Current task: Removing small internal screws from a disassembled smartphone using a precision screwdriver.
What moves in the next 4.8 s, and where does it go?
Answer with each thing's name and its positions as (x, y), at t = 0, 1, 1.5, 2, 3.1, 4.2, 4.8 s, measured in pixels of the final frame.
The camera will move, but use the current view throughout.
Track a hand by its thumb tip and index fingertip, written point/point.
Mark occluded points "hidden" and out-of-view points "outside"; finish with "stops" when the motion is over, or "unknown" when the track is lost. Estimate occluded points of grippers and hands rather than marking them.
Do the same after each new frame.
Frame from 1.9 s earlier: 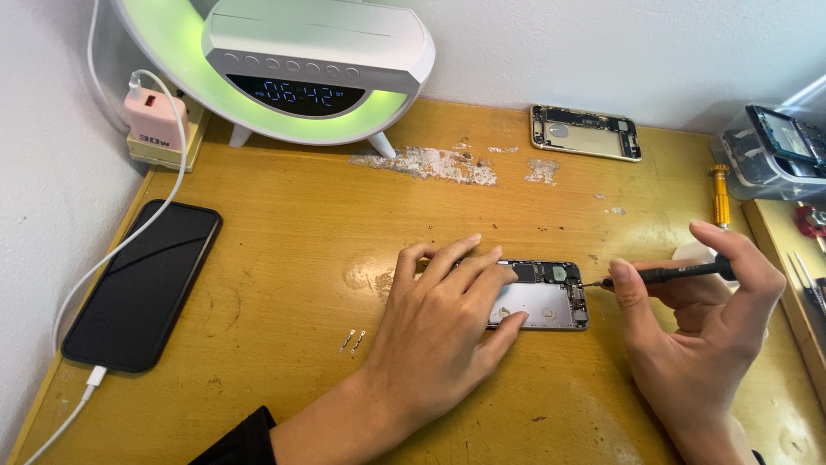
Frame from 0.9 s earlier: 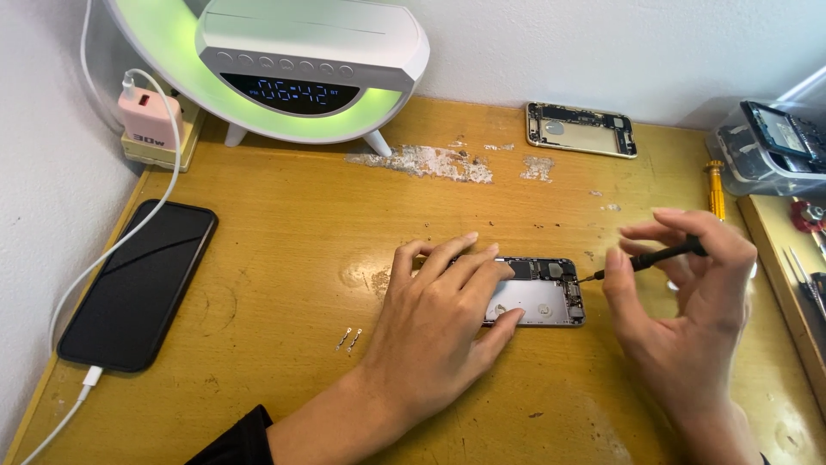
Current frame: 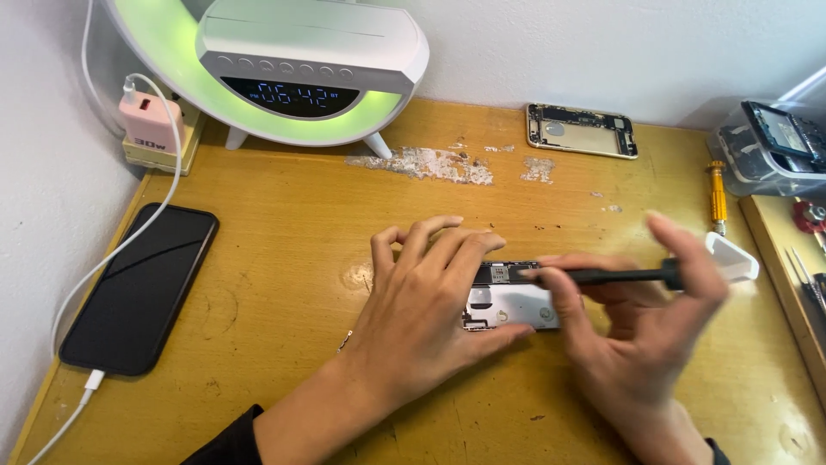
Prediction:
black precision screwdriver: (599, 276) (535, 269) (539, 269) (555, 264) (554, 265) (585, 257) (671, 269)
left hand: (528, 335)/(494, 246) (479, 348)/(453, 264) (481, 349)/(453, 263) (469, 295)/(461, 279) (462, 287)/(461, 282) (486, 324)/(467, 265) (479, 315)/(470, 258)
right hand: (544, 277)/(651, 231) (490, 281)/(560, 260) (495, 278)/(571, 268) (523, 262)/(597, 254) (518, 266)/(594, 256) (541, 258)/(616, 217) (630, 261)/(723, 222)

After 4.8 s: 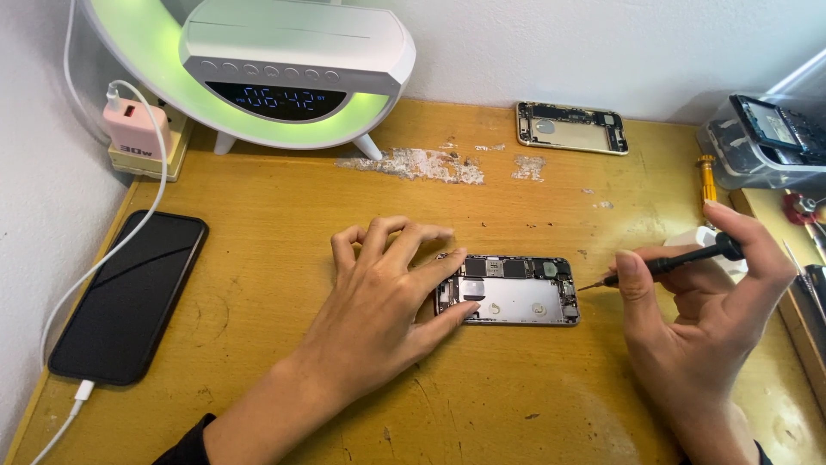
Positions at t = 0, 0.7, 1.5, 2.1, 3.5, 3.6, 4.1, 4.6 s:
black precision screwdriver: (663, 265) (653, 268) (641, 274) (640, 277) (546, 209) (542, 210) (556, 211) (561, 241)
left hand: (474, 315)/(463, 258) (472, 310)/(463, 257) (475, 313)/(464, 256) (477, 314)/(464, 247) (476, 310)/(456, 253) (474, 310)/(456, 250) (476, 307)/(459, 254) (475, 291)/(466, 261)
right hand: (623, 257)/(714, 217) (617, 259)/(694, 219) (611, 272)/(675, 229) (583, 272)/(672, 239) (505, 212)/(561, 176) (505, 213)/(558, 179) (514, 213)/(579, 178) (524, 240)/(592, 201)

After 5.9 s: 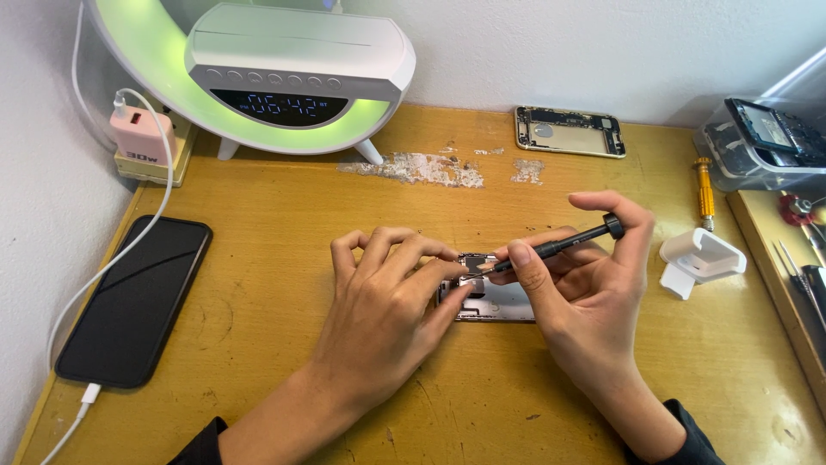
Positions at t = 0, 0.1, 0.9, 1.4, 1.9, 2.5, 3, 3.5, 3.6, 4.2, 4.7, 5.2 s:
black precision screwdriver: (550, 249) (557, 247) (652, 252) (650, 251) (635, 265) (621, 271) (617, 274) (608, 242) (569, 235) (545, 229) (546, 247) (546, 250)
left hand: (472, 291)/(462, 273) (475, 296)/(461, 263) (477, 307)/(464, 258) (477, 306)/(463, 259) (478, 305)/(465, 256) (476, 304)/(464, 258) (476, 305)/(466, 255) (474, 306)/(462, 261) (473, 304)/(463, 261) (479, 304)/(465, 255) (461, 286)/(456, 269) (460, 286)/(456, 275)
right hand: (510, 249)/(570, 210) (521, 248)/(583, 203) (616, 246)/(691, 203) (612, 244)/(683, 202) (594, 258)/(662, 212) (575, 269)/(642, 234) (570, 266)/(640, 233) (560, 242)/(655, 195) (528, 238)/(601, 188) (508, 231)/(567, 204) (511, 247)/(570, 212) (514, 247)/(575, 214)

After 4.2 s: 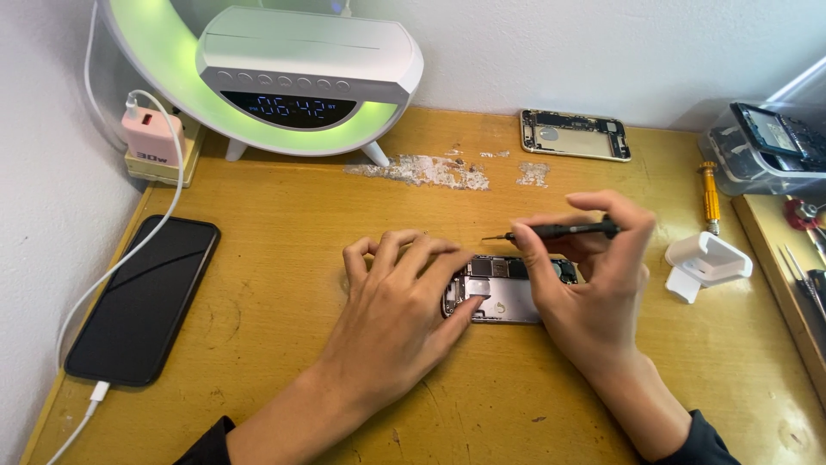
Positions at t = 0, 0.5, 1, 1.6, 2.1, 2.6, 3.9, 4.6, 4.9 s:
black precision screwdriver: (552, 231) (553, 250) (554, 252) (553, 253) (550, 255) (640, 253) (652, 266) (639, 258) (631, 262)
left hand: (486, 306)/(472, 257) (468, 288)/(463, 271) (467, 288)/(463, 277) (468, 288)/(464, 279) (470, 287)/(465, 279) (481, 305)/(468, 265) stops
right hand: (515, 233)/(575, 207) (518, 249)/(578, 215) (521, 249)/(582, 217) (519, 253)/(577, 220) (515, 254)/(576, 220) (597, 248)/(687, 202) (610, 259)/(686, 222) (602, 256)/(651, 214) (608, 252)/(636, 219)

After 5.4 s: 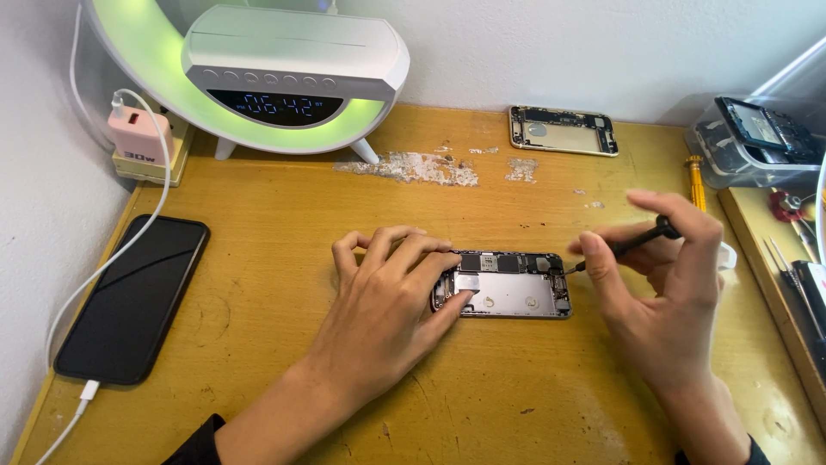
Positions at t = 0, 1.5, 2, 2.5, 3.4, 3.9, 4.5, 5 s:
black precision screwdriver: (625, 245) (569, 247) (541, 228) (548, 232) (573, 222) (655, 219) (628, 224) (624, 233)
opened silver smartphone with logic board: (502, 284) (509, 275) (474, 264) (481, 270) (472, 266) stops
white plastic phone stand: (727, 256) (517, 285) (460, 264) (468, 252) stops
small metal bracket: hidden hidden (345, 345) (345, 345) (363, 349) (407, 341) (409, 271) (418, 266)
left hand: (472, 302)/(457, 260) (460, 285)/(450, 274) (431, 282)/(416, 265) (368, 274)/(341, 261) (371, 362)/(355, 345) (412, 352)/(394, 345) (404, 280)/(398, 273) (414, 279)/(415, 269)
right hand: (583, 244)/(636, 203) (560, 303)/(550, 269) (514, 272)/(518, 263) (521, 278)/(536, 286) (519, 289)/(525, 252) (565, 257)/(581, 238) (551, 254)/(560, 234) (546, 258)/(554, 245)

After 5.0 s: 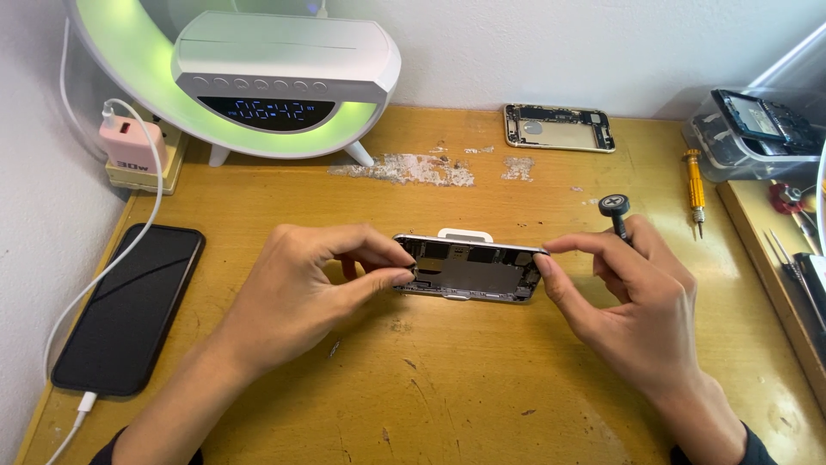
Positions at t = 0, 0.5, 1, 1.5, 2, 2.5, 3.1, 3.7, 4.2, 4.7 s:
black precision screwdriver: (622, 230) (557, 311) (560, 312) (572, 290) (569, 281) (569, 275) (564, 277) (553, 284) (550, 287) (549, 290)
small metal bracket: (414, 269) (464, 318) (469, 328) (486, 320) (487, 295) (498, 295) (496, 296) (489, 298) (486, 300) (481, 301)
small metal bracket: (334, 349) (334, 349) (334, 349) (334, 349) (334, 349) (334, 349) (340, 340) (337, 344) (355, 332) (370, 341)
left hand: (411, 282)/(412, 272) (458, 333)/(458, 319) (469, 336)/(465, 325) (474, 332)/(483, 315) (446, 306)/(448, 301) (387, 301)/(386, 298) (346, 363)/(333, 346) (333, 367)/(319, 362) (346, 346)/(344, 349) (358, 335)/(351, 341)
right hand: (544, 257)/(552, 244) (482, 322)/(480, 301) (480, 332)/(478, 316) (490, 319)/(490, 304) (503, 303)/(500, 287) (515, 304)/(509, 289) (514, 306)/(505, 291) (505, 311)/(493, 292) (503, 311)/(491, 294) (497, 315)/(492, 301)

